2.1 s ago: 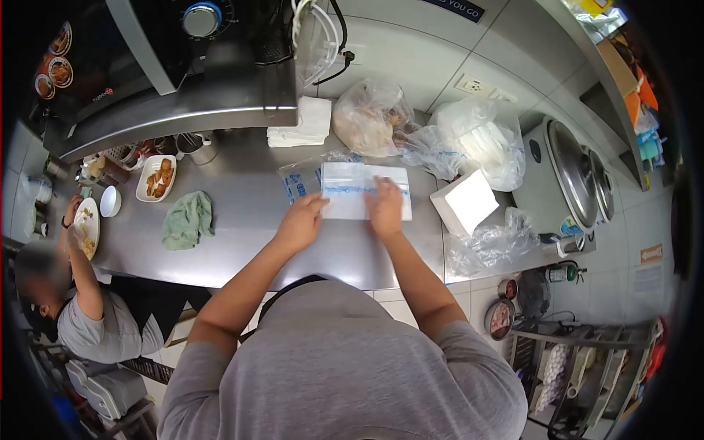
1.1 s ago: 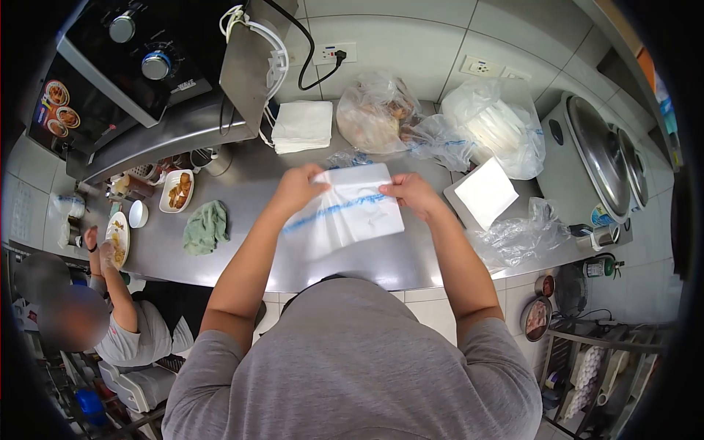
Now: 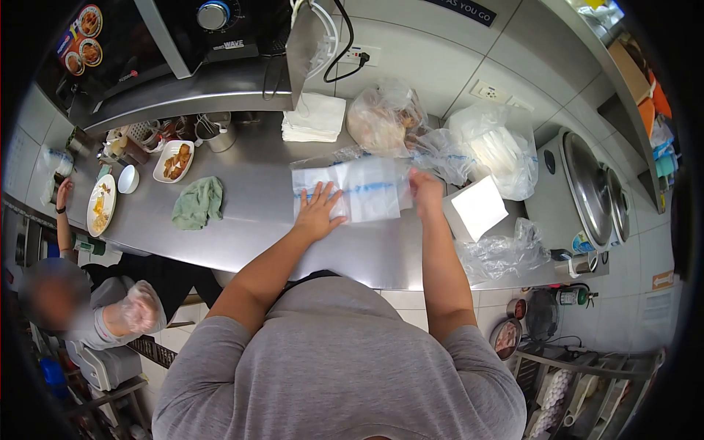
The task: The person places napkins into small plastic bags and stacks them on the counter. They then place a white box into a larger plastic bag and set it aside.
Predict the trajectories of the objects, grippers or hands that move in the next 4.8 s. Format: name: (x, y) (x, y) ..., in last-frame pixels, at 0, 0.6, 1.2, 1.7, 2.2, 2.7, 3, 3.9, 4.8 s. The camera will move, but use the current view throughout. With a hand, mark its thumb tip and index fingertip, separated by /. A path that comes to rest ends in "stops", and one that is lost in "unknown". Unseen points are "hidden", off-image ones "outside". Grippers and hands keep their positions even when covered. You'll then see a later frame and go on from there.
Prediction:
clear plastic bag with blue stripe: (385, 187) (350, 212) (245, 246) (193, 227) (206, 212) (205, 214) (300, 206) (314, 205) (282, 251)
white paper napkin: hidden hidden hidden hidden hidden hidden (480, 201) (318, 283) (283, 251)
left hand: (345, 220)/(340, 192) (365, 187)/(360, 175) (253, 212)/(255, 197) (200, 221)/(192, 204) (208, 235)/(216, 216) (201, 233)/(200, 211) (267, 241)/(268, 219) (286, 226)/(294, 193) (227, 228)/(228, 199)
right hand: (412, 171)/(412, 176) (371, 166)/(371, 175) (245, 209)/(254, 205) (226, 216)/(222, 198) (264, 214)/(257, 194) (451, 218)/(469, 205) (458, 215)/(470, 212) (351, 301)/(328, 288) (292, 266)/(286, 248)

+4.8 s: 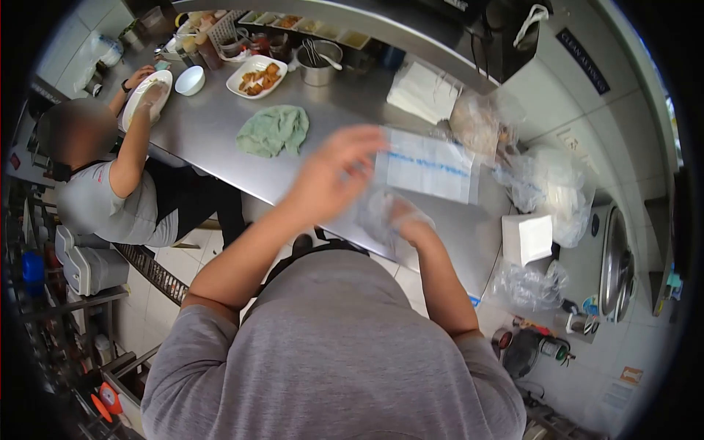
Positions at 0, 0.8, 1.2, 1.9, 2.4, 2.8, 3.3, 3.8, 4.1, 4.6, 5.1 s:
stack of clear plastic bags with blue stripe: (427, 166) (427, 166) (427, 166) (427, 166) (427, 166) (427, 166) (427, 166) (427, 165) (428, 160) (449, 165) (449, 165)
clear plastic bag with blue stripe: (380, 214) (382, 226) (356, 195) (349, 168) (346, 176) stops
white paper napkin: (374, 214) (376, 223) (353, 195) (349, 166) (346, 177) (346, 171) stops
green cloth: (273, 131) (273, 131) (273, 131) (273, 131) (273, 131) (273, 131) (273, 131) (273, 131) (283, 123) (294, 152) (263, 130)
left hand: (368, 177)/(385, 146) (354, 193)/(358, 195) (316, 189)/(315, 178) (365, 193)/(359, 159) (349, 170)/(353, 150) unknown
right hand: (379, 232)/(373, 211) (385, 240)/(384, 217) (431, 204)/(431, 204) (460, 176)/(464, 172) (375, 183)/(372, 178) (357, 209)/(364, 215) (461, 173)/(469, 175) (466, 170)/(466, 173) (441, 163)/(449, 153) (382, 178)/(380, 171) (475, 182)/(480, 186)

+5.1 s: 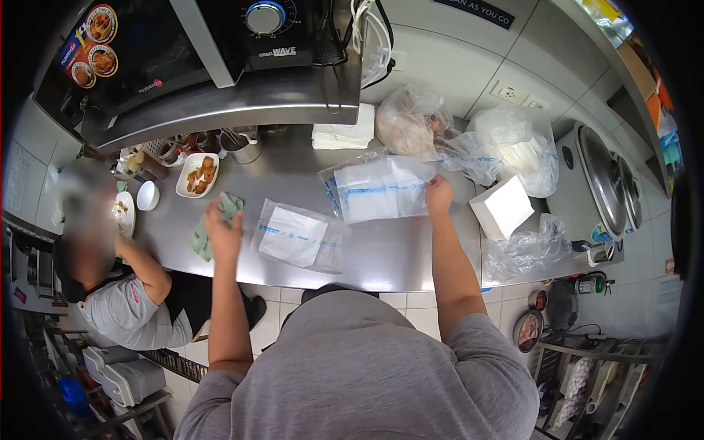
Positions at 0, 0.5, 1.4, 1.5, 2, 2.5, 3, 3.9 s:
clear plastic bag with blue stripe: (398, 181) (381, 218) (358, 194) (351, 196) (311, 204) (311, 178) (217, 167) (321, 237)
left hand: (239, 215)/(219, 199) (385, 221)/(381, 191) (347, 181)/(332, 152) (351, 188)/(333, 157) (274, 192)/(280, 181) (293, 191)/(293, 181) (196, 200)/(193, 181) (299, 239)/(304, 222)
right hand: (424, 183)/(432, 185) (384, 203)/(385, 207) (353, 180)/(354, 175) (349, 177)/(350, 172) (357, 150)/(358, 138) (339, 174)/(341, 151) (443, 192)/(456, 175) (496, 212)/(495, 212)

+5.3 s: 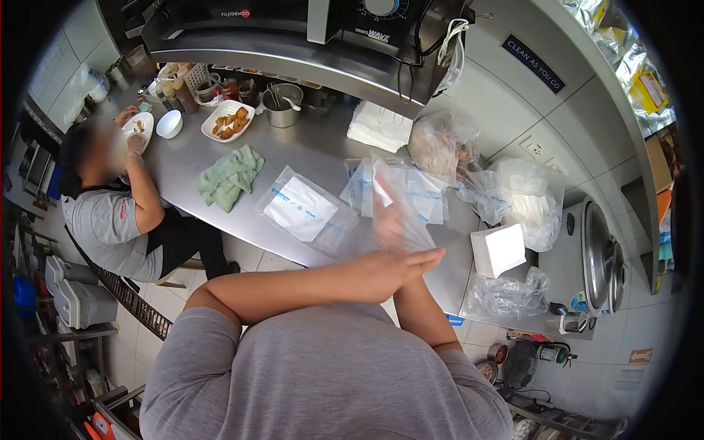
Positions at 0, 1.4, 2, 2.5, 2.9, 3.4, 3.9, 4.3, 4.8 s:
clear plastic bag with blue stripe: (396, 211) (333, 232) (327, 225) (315, 207) (318, 213) (319, 215) (314, 211) (308, 210) (308, 210)
white paper napkin: (384, 191) (334, 232) (323, 225) (310, 205) (311, 209) (312, 211) (307, 209) (302, 208) (302, 208)
left hand: (393, 278)/(436, 262) (296, 201)/(290, 189) (291, 190)/(294, 188) (294, 185)/(294, 169) (301, 184)/(301, 169) (304, 187)/(299, 178) (298, 177)/(285, 179) (303, 202)/(303, 186) (234, 183)/(221, 163)
right hand: (391, 198)/(390, 190) (357, 242)/(360, 236) (340, 233)/(345, 227) (349, 215)/(340, 217) (337, 258)/(336, 256) (370, 217)/(369, 212) (295, 228)/(296, 201) (299, 233)/(300, 206) (278, 220)/(283, 189)

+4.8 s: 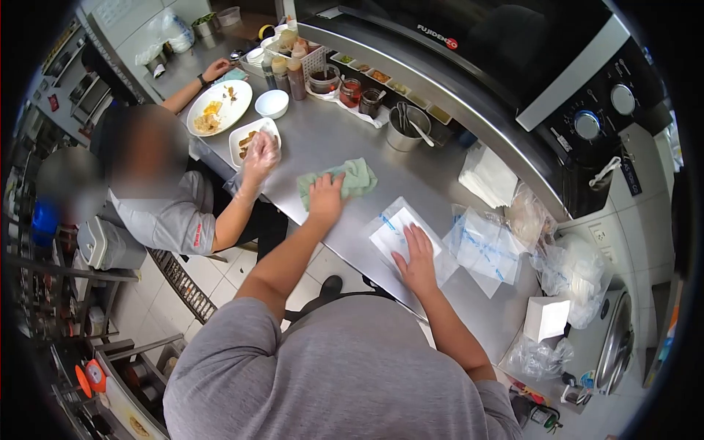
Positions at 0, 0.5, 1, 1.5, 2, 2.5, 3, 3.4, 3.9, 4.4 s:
clear plastic bag with blue stripe: hidden hidden (506, 254) (517, 258) (521, 266) (530, 275) (522, 271) (542, 311) (558, 305) (540, 292)
clear plastic bag with blue stripe: hidden hidden hidden hidden hidden hidden (536, 283) (488, 302) stops
white paper napkin: hidden hidden hidden hidden hidden hidden hidden hidden (571, 332) (542, 364)
green cloth: (341, 181) (385, 208) (367, 176) stops
left hand: (347, 198)/(338, 173) (368, 188)/(381, 171) (464, 266)/(477, 249) (477, 280)/(481, 268) (507, 286)/(506, 266) (527, 289)/(525, 273) (519, 243)/(517, 231) (532, 293)/(541, 286) (543, 288)/(555, 277) (523, 277)/(535, 259)
right hand: (394, 255)/(408, 227) (422, 235)/(423, 230) (517, 264)/(522, 263) (526, 265)/(524, 262) (523, 270)/(518, 273) (529, 273)/(529, 283) (576, 301)/(569, 318) (557, 311)/(550, 327) (544, 321)/(545, 322) (515, 368)/(511, 362)

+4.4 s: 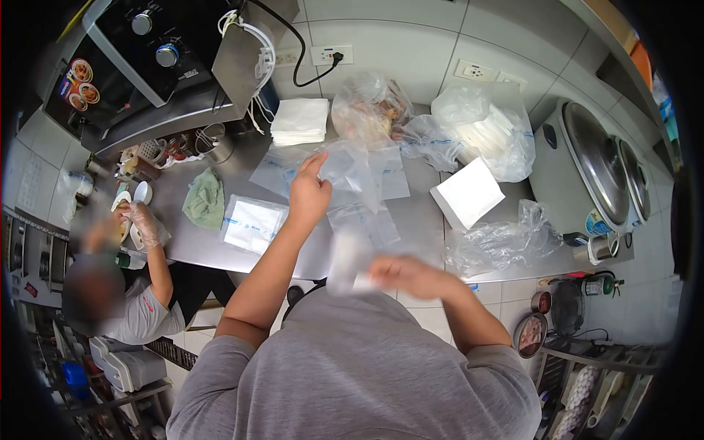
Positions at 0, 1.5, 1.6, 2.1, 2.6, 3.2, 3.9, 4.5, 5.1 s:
clear plastic bag with blue stripe: (352, 178) (384, 233) (371, 236) (347, 233) (282, 220) (258, 227) stops
clear plastic bag with blue stripe: (368, 227) (368, 227) (368, 227) (368, 227) (368, 227) (358, 227) (366, 238) (359, 196) (363, 213)
white paper napkin: (352, 264) (368, 228) (356, 236) (340, 231) (272, 219) (250, 224) stops
left hand: (324, 181)/(325, 154) (314, 171)/(316, 154) (305, 178)/(332, 190) (324, 216)/(334, 218) (254, 214)/(256, 209) (282, 230)/(259, 206) (352, 224)/(345, 218) (340, 178)/(338, 177) (368, 221)/(363, 192)
right hand: (377, 283)/(368, 279) (377, 237)/(364, 217) (385, 240)/(368, 224) (360, 251)/(353, 227) (337, 238)/(332, 234) (362, 254)/(364, 244) (385, 214)/(385, 215) (431, 191)/(391, 183) (365, 206)/(370, 208)

